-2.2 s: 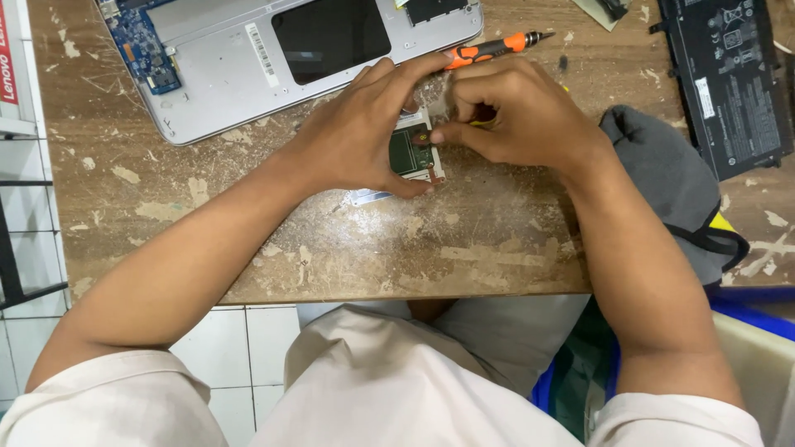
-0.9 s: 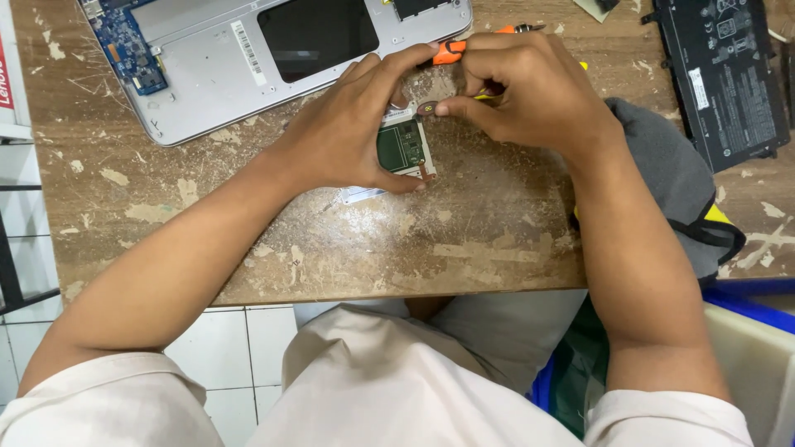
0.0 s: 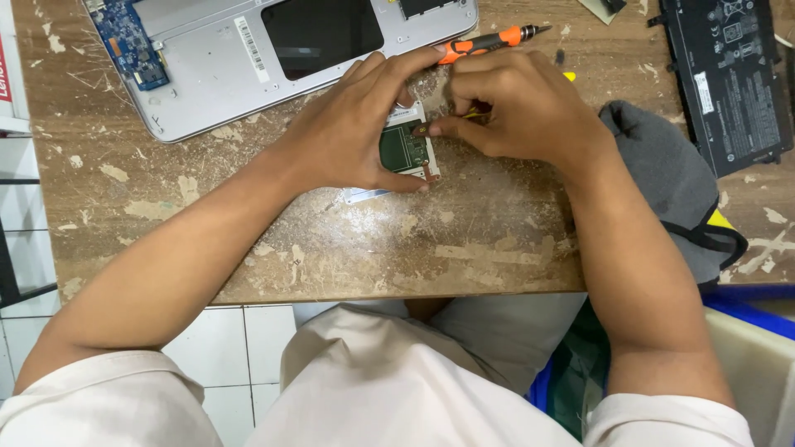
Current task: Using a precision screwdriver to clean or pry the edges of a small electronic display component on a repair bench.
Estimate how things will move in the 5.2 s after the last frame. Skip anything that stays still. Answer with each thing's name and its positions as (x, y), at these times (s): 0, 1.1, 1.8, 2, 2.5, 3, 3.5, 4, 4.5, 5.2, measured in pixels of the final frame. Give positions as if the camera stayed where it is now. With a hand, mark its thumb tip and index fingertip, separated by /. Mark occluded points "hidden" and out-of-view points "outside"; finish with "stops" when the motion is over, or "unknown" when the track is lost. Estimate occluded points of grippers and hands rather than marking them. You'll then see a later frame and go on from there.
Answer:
small yellow-handled brush: (484, 109) (479, 101) (471, 107) (474, 112) (483, 103) (464, 109) (484, 103) (483, 107) (484, 98) (488, 109)
right hand: (434, 129)/(479, 119) (425, 115)/(472, 110) (424, 122)/(465, 116) (424, 128)/(473, 123) (431, 122)/(480, 114) (412, 128)/(456, 120) (432, 123)/(476, 118) (430, 131)/(477, 124) (422, 111)/(483, 108) (432, 126)/(491, 119)

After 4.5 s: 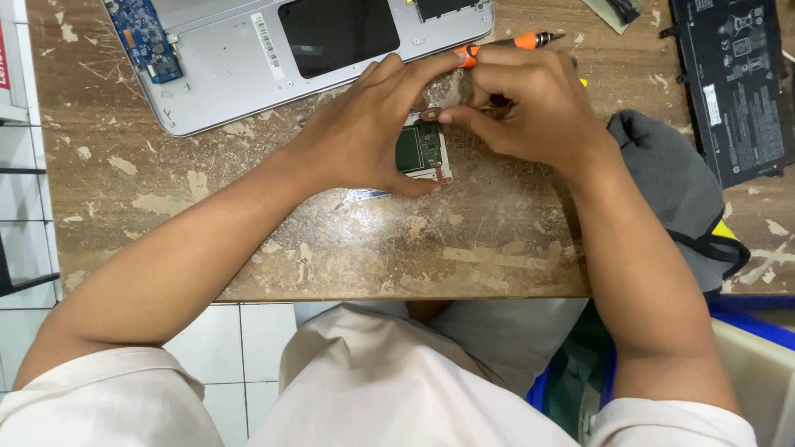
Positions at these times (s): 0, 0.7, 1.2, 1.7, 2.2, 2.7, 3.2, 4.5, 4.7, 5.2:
small yellow-handled brush: (498, 103) (502, 114) (464, 127) (506, 111) (469, 125) (505, 101) (485, 115) (494, 115) (503, 112) (494, 112)
right hand: (436, 114)/(497, 113) (445, 130)/(505, 124) (413, 144)/(461, 138) (448, 125)/(503, 118) (420, 140)/(467, 134) (443, 111)/(498, 107) (436, 128)/(478, 124) (441, 131)/(492, 124) (450, 125)/(501, 122) (441, 126)/(489, 121)

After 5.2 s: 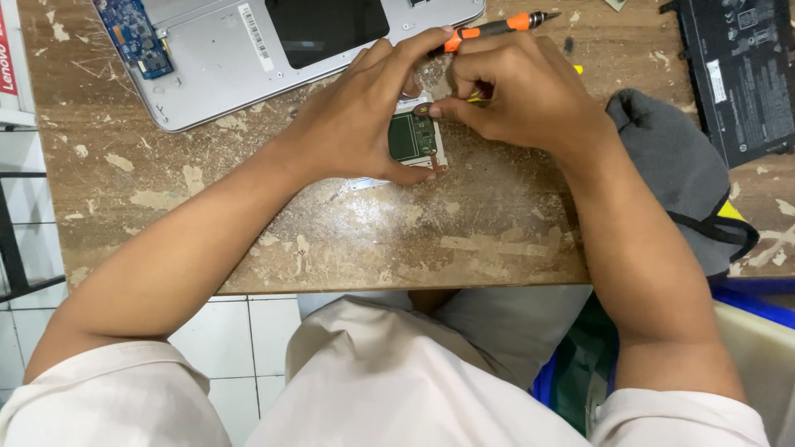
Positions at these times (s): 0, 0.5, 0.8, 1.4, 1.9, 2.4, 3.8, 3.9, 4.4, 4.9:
small yellow-handled brush: (489, 96) (494, 98) (506, 101) (492, 119) (495, 116) (484, 101) (487, 100) (478, 107) (473, 117) (475, 111)
right hand: (436, 112)/(483, 105) (434, 114)/(488, 108) (447, 119)/(508, 103) (442, 140)/(493, 132) (443, 138)/(492, 125) (433, 118)/(482, 112) (431, 120)/(484, 108) (426, 124)/(475, 115) (424, 136)/(468, 128) (426, 130)/(471, 121)

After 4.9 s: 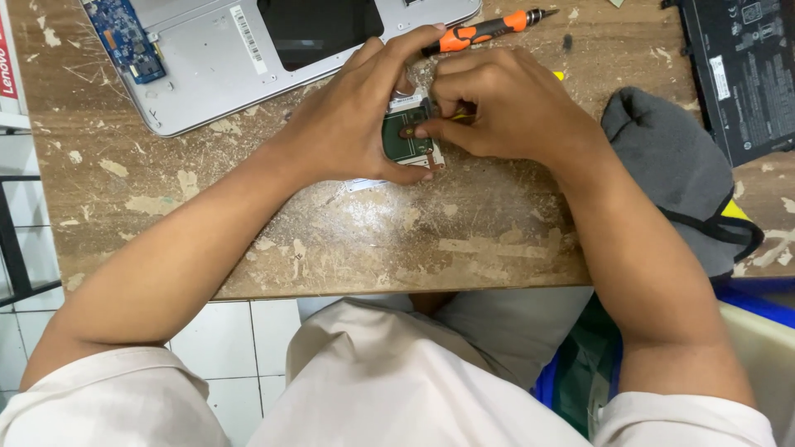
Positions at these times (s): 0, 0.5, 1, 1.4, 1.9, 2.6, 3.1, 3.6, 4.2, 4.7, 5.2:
small yellow-handled brush: (472, 112) (478, 125) (483, 108) (489, 125) (484, 100) (488, 82) stops
left hand: (430, 186)/(438, 35) (430, 186)/(438, 36) (431, 186)/(438, 35) (429, 186)/(439, 36) (432, 183)/(439, 36) (432, 180)/(439, 41) (442, 181)/(442, 48) (430, 189)/(435, 69) stops
right hand: (423, 132)/(468, 122) (432, 150)/(475, 134) (430, 126)/(484, 115) (443, 147)/(488, 133) (428, 120)/(482, 108) (430, 91)/(484, 87) stops

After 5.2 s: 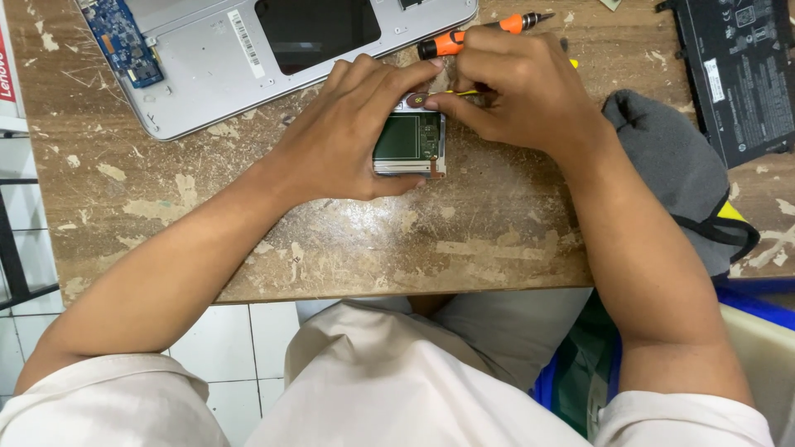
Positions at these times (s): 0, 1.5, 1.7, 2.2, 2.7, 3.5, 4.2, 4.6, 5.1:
small yellow-handled brush: (486, 88) (500, 94) (503, 102) (505, 104) (505, 92) (448, 96) (446, 108) (426, 124) (421, 118)
green circuit module in a silver frame: (399, 138) (396, 137) (397, 137) (399, 137) (400, 136) (385, 140) stops
left hand: (427, 186)/(433, 73) (422, 188)/(429, 66) (422, 185)/(431, 65) (422, 187)/(432, 64) (424, 188)/(429, 57) (411, 201)/(418, 35) (381, 198)/(400, 42) (384, 190)/(397, 41) (386, 192)/(399, 34)
right hand: (429, 96)/(482, 93) (462, 101)/(492, 102) (462, 110)/(507, 109) (468, 114)/(504, 117) (472, 101)/(492, 102) (406, 109)/(425, 115) (425, 120)/(420, 109) (407, 124)/(407, 127) (409, 117)/(405, 123)

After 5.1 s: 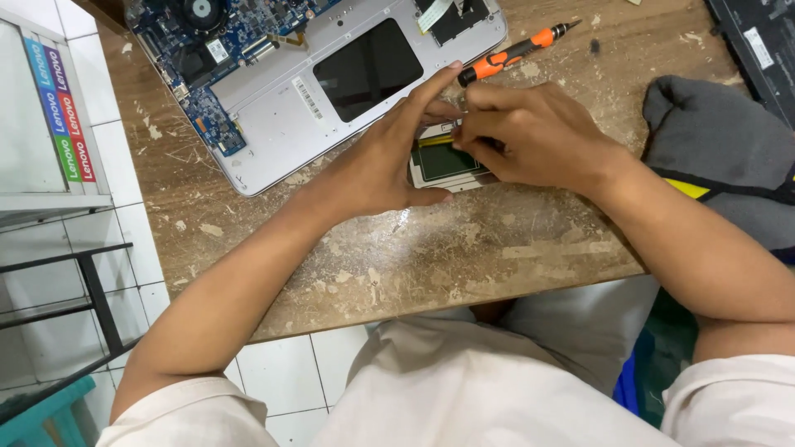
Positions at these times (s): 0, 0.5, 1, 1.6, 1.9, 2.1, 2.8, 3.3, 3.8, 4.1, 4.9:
small yellow-handled brush: (477, 134) (484, 138) (480, 141) (496, 148) (493, 154) (504, 153) (560, 132) (544, 138) (546, 135) (546, 132) (506, 123)
right hand: (466, 136)/(463, 141) (469, 139)/(467, 145) (470, 147)/(467, 150) (484, 159)/(486, 160) (486, 167)/(491, 168) (490, 166)/(495, 166) (534, 160)/(545, 153) (532, 162)/(542, 158) (531, 158)/(537, 154) (528, 157)/(538, 152) (491, 137)/(491, 136)

